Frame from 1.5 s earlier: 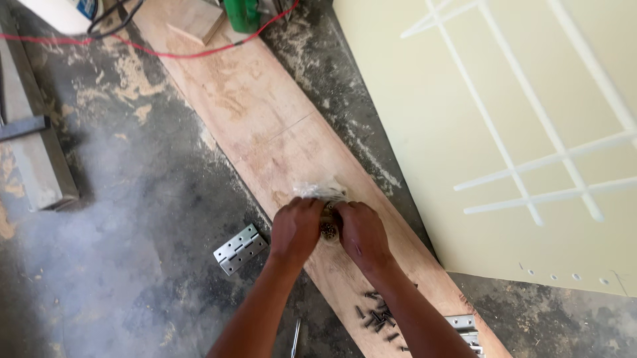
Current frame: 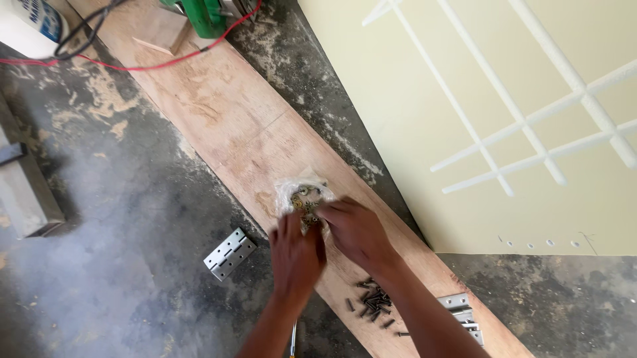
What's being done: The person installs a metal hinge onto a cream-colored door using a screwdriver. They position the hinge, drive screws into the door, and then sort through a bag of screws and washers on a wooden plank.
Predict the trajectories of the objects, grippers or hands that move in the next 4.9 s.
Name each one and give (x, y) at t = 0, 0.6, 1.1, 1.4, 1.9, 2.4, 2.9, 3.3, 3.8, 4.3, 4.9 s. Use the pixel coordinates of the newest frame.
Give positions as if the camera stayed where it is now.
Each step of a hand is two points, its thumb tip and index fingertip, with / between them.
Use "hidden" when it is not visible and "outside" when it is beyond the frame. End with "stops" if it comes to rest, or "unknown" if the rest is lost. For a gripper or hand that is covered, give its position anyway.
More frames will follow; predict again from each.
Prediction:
clear plastic bag of brass screws and washers: (305, 199) (311, 201) (309, 203) (309, 203) (316, 192) (306, 188) (312, 211) (300, 204) (197, 304) (250, 283) (224, 276)
left hand: (317, 235)/(320, 225) (294, 194)/(301, 185) (336, 263)/(348, 264) (338, 263)/(345, 258) (303, 191)/(314, 160) (295, 198)/(304, 165) (284, 241)/(302, 209) (274, 238)/(284, 182) (181, 330)/(184, 260) (223, 353)/(233, 286) outside/(246, 325)
right hand: (328, 216)/(319, 210) (319, 189)/(308, 178) (349, 225)/(347, 225) (359, 262)/(357, 255) (323, 170)/(308, 152) (299, 174)/(299, 165) (366, 274)/(366, 268) (311, 202)/(314, 188) (247, 281)/(242, 276) (300, 258)/(293, 246) (242, 269)/(221, 243)

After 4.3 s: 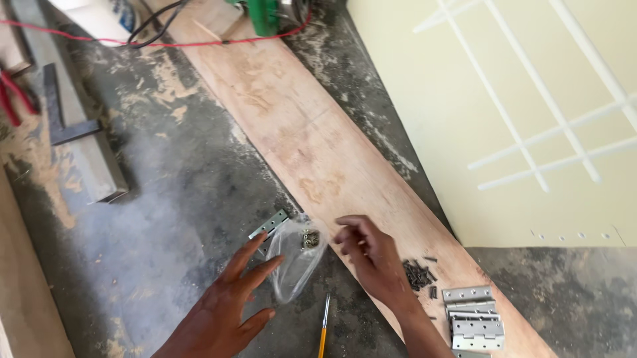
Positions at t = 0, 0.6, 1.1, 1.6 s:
clear plastic bag of brass screws and washers: (297, 257) (275, 248) (342, 164) (355, 156)
left hand: (272, 314)/(281, 257) (279, 352)/(285, 295) (307, 321)/(313, 264) (311, 311)/(314, 259)
right hand: (342, 238)/(336, 227) (289, 243)/(273, 219) (348, 175)/(342, 163) (438, 262)/(433, 248)

